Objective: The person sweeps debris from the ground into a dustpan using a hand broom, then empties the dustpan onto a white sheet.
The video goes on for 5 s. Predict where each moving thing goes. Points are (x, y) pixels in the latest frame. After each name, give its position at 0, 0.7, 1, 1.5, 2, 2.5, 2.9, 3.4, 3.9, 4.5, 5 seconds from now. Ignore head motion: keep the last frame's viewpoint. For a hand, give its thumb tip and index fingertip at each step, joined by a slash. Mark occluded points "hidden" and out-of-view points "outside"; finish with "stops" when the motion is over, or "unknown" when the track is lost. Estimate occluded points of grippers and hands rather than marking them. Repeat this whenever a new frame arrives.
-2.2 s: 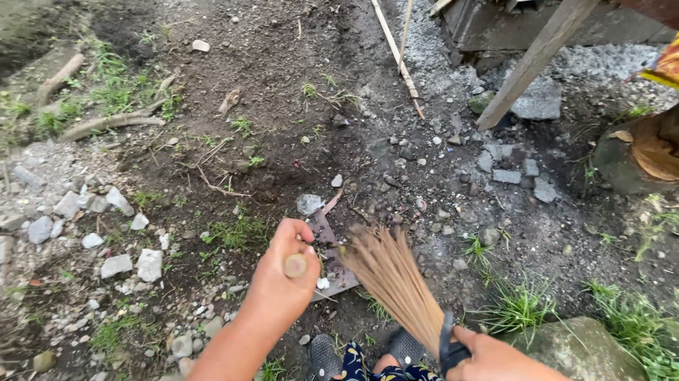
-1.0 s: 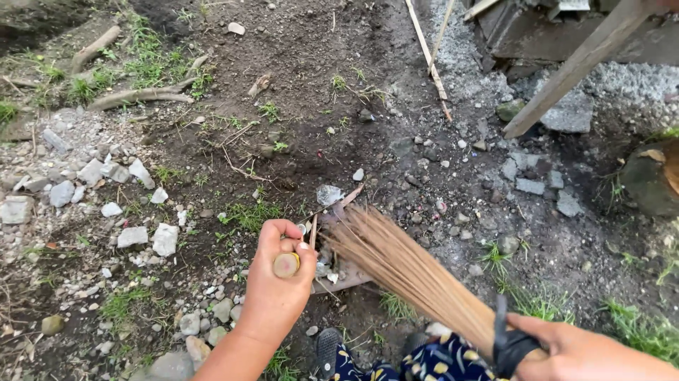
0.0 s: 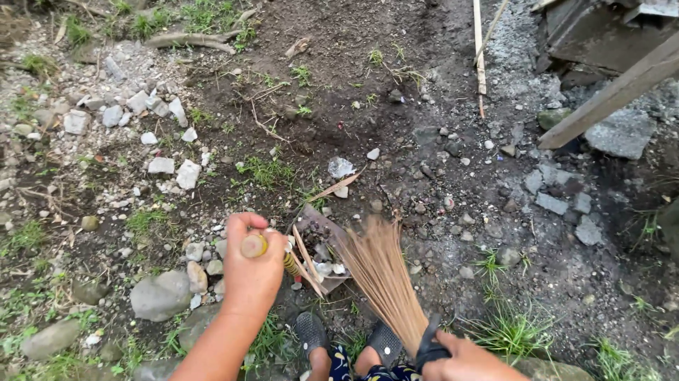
brown stick hand broom: (395, 296) (397, 289) (386, 211) (395, 270) (422, 242) (377, 299) (411, 263) (363, 294) (349, 303) (388, 293) (346, 267)
dustpan with yellow and black striped handle: (318, 252) (306, 266) (309, 274) (306, 270) (310, 273) (298, 298) (294, 291) (269, 319) (256, 331) (276, 323) (272, 327)
crumpled clear plastic scrap: (341, 167) (341, 167) (340, 176) (340, 192) (332, 205) (323, 222) (314, 239) hidden hidden (284, 282) (207, 312)
flat tan dry leaf strip: (335, 187) (335, 187) (329, 204) (320, 231) (309, 260) (296, 273) (285, 284) (271, 297) (262, 308) (279, 310) (276, 310)
left hand: (274, 234)/(262, 224) (277, 240)/(265, 234) (262, 250)/(249, 243) (269, 236)/(256, 228) (232, 259)/(218, 251) (228, 262)/(212, 256) (200, 271)/(180, 264) (207, 298)/(196, 294) (212, 317)/(198, 316) (225, 329)/(214, 328) (225, 331)/(214, 325)
right hand: (435, 371)/(436, 342) (452, 358)/(452, 336) (432, 273)/(430, 229) (444, 323)/(433, 277) (473, 302)/(470, 260) (439, 368)/(429, 312) (463, 318)/(462, 277) (387, 343)/(391, 311) (379, 353)/(384, 316) (413, 339)/(418, 323) (376, 320)/(382, 271)

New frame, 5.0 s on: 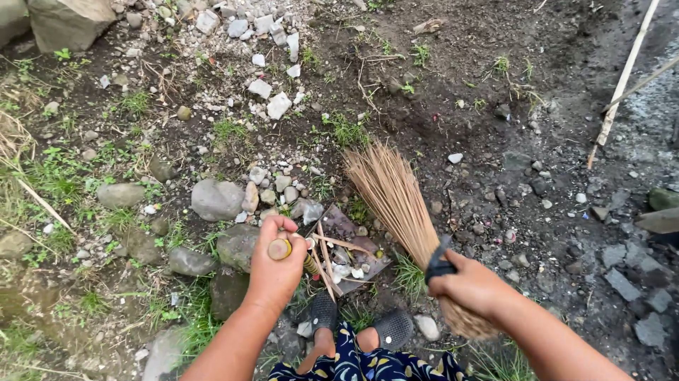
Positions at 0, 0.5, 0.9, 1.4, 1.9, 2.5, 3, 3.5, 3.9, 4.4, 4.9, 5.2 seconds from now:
brown stick hand broom: (417, 235) (412, 255) (341, 254) (463, 249) (392, 264) (410, 251) (429, 269) (395, 273) (442, 269) (397, 281) (393, 237) (378, 298)
crumpled clear plastic scrap: (309, 211) (309, 211) (321, 214) (337, 218) (344, 226) (352, 235) hidden hidden hidden hidden (345, 243) hidden
flat tan dry leaf strip: (342, 243) (338, 244) (341, 245) (346, 245) (346, 247) (345, 249) (343, 250) (341, 251) (339, 251) (334, 253) (329, 254) hidden
left hand: (299, 238)/(293, 229) (297, 232)/(291, 222) (304, 247)/(295, 239) (304, 227)/(293, 220) (306, 212)/(295, 204) (309, 223)/(298, 215) (307, 225)/(295, 217) (305, 222)/(296, 217) (307, 229)/(304, 238) (307, 228)/(306, 242) (286, 241)/(289, 252) (277, 232)/(275, 247)
right hand: (433, 293)/(446, 255) (449, 309)/(448, 269) (385, 300)/(382, 262) (502, 277)/(494, 256) (444, 327)/(425, 282) (457, 313)/(443, 264) (485, 331)/(464, 271) (432, 330)/(427, 279) (478, 327)/(475, 285) (426, 306)/(422, 322) (424, 295)/(423, 248) (422, 370)/(421, 318)

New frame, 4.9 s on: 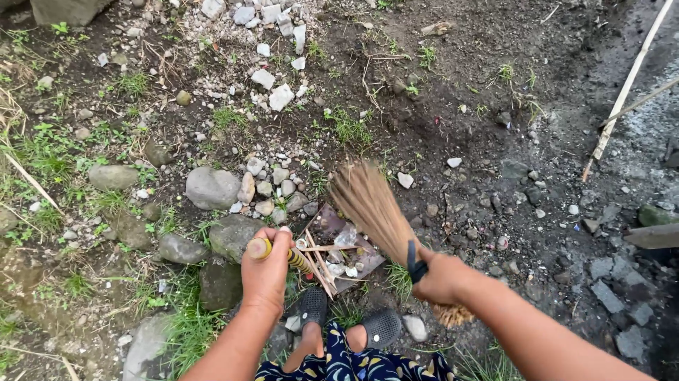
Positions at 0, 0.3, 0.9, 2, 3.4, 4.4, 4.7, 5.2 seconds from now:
brown stick hand broom: (393, 235) (374, 295) (402, 286) (526, 147) outside outside outside outside
dustpan with yellow and black striped handle: (335, 252) (328, 253) (337, 234) (464, 41) outside outside outside outside
crumpled clear plastic scrap: (346, 237) hidden hidden hidden hidden hidden outside outside
flat tan dry leaf strip: (329, 248) hidden hidden hidden hidden hidden hidden outside
left hand: (286, 231)/(288, 243) (277, 222)/(275, 236) (234, 164)/(229, 188) outside outside outside outside outside
right hand: (421, 295)/(422, 248) (414, 369)/(415, 317) (456, 359)/(444, 309) (578, 228)/(574, 190) outside outside outside outside

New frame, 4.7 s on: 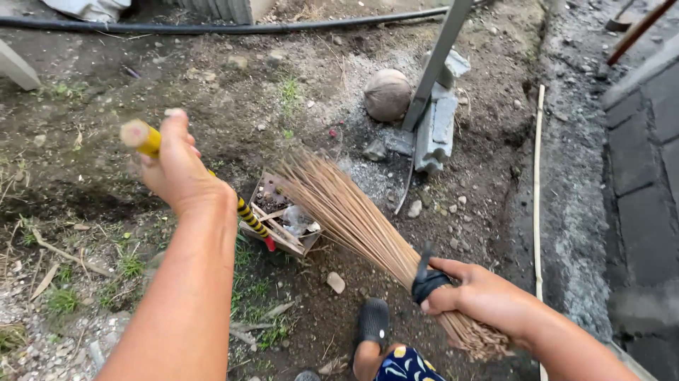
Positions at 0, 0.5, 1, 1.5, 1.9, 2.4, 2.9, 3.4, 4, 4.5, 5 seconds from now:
brown stick hand broom: (382, 246) (389, 203) (414, 154) (377, 156) (413, 159) (363, 207) (363, 217) (372, 190) (350, 72) outside outside
dustpan with yellow and black striped handle: (284, 215) (308, 165) (317, 155) (310, 153) (315, 152) (305, 164) (302, 165) (311, 125) outside outside outside
crumpled clear plastic scrap: (296, 220) (320, 164) (309, 144) (308, 136) (297, 140) (293, 145) (289, 150) (299, 113) hidden hidden hidden
left hand: (174, 115)/(170, 134) (271, 122)/(272, 147) (278, 137)/(282, 161) (274, 132)/(278, 154) (275, 129)/(279, 153) (274, 132)/(280, 156) (272, 121)/(267, 134) (230, 25)/(221, 31) outside outside outside
right hand: (422, 301)/(424, 270) (400, 229)/(397, 228) (443, 169)/(438, 172) (396, 186)/(393, 183) (446, 177)/(441, 178) (386, 234)/(383, 233) (383, 253)/(384, 243) (412, 238)/(397, 222) (378, 101)/(389, 102) outside outside

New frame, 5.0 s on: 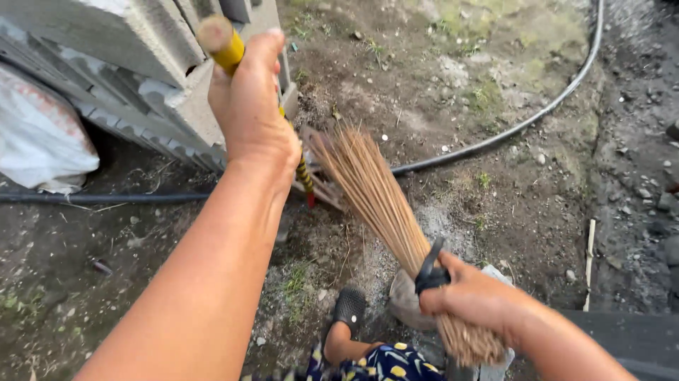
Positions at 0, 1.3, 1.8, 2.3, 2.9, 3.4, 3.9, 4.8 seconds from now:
brown stick hand broom: (403, 238) (392, 69) (421, 44) (388, 73) outside outside outside outside
dustpan with yellow and black striped handle: (320, 175) (310, 7) (323, 0) outside outside outside outside outside
left hand: (272, 38)/(258, 51) outside outside outside outside outside outside outside
right hand: (422, 308)/(425, 265) (415, 90)/(413, 88) (440, 65)/(447, 62) (408, 92)/(411, 88) outside outside outside outside

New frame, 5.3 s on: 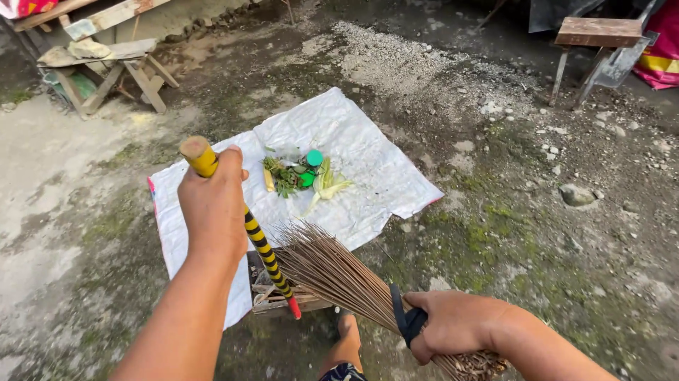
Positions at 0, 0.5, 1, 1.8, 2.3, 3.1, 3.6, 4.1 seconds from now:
brown stick hand broom: (371, 298) (326, 166) (317, 134) (307, 95) (320, 114) (326, 140) (310, 150) (316, 154)
dustpan with yellow and black striped handle: (286, 280) (270, 151) (265, 137) (264, 125) (256, 151) (249, 133) (255, 134) (257, 138)
left hand: (232, 151)/(235, 164) (244, 44)/(245, 63) (259, 53)/(258, 67) (264, 34)/(263, 50) (265, 46)/(262, 62) (254, 40)/(253, 55) (253, 51)/(252, 68) (258, 49)/(256, 67)
right hand: (424, 358)/(406, 312) (348, 185)/(353, 183) (328, 146)/(339, 149) (331, 91)/(317, 103) (343, 109)/(331, 128) (355, 140)/(352, 156) (349, 163)/(339, 161) (341, 158)/(337, 174)

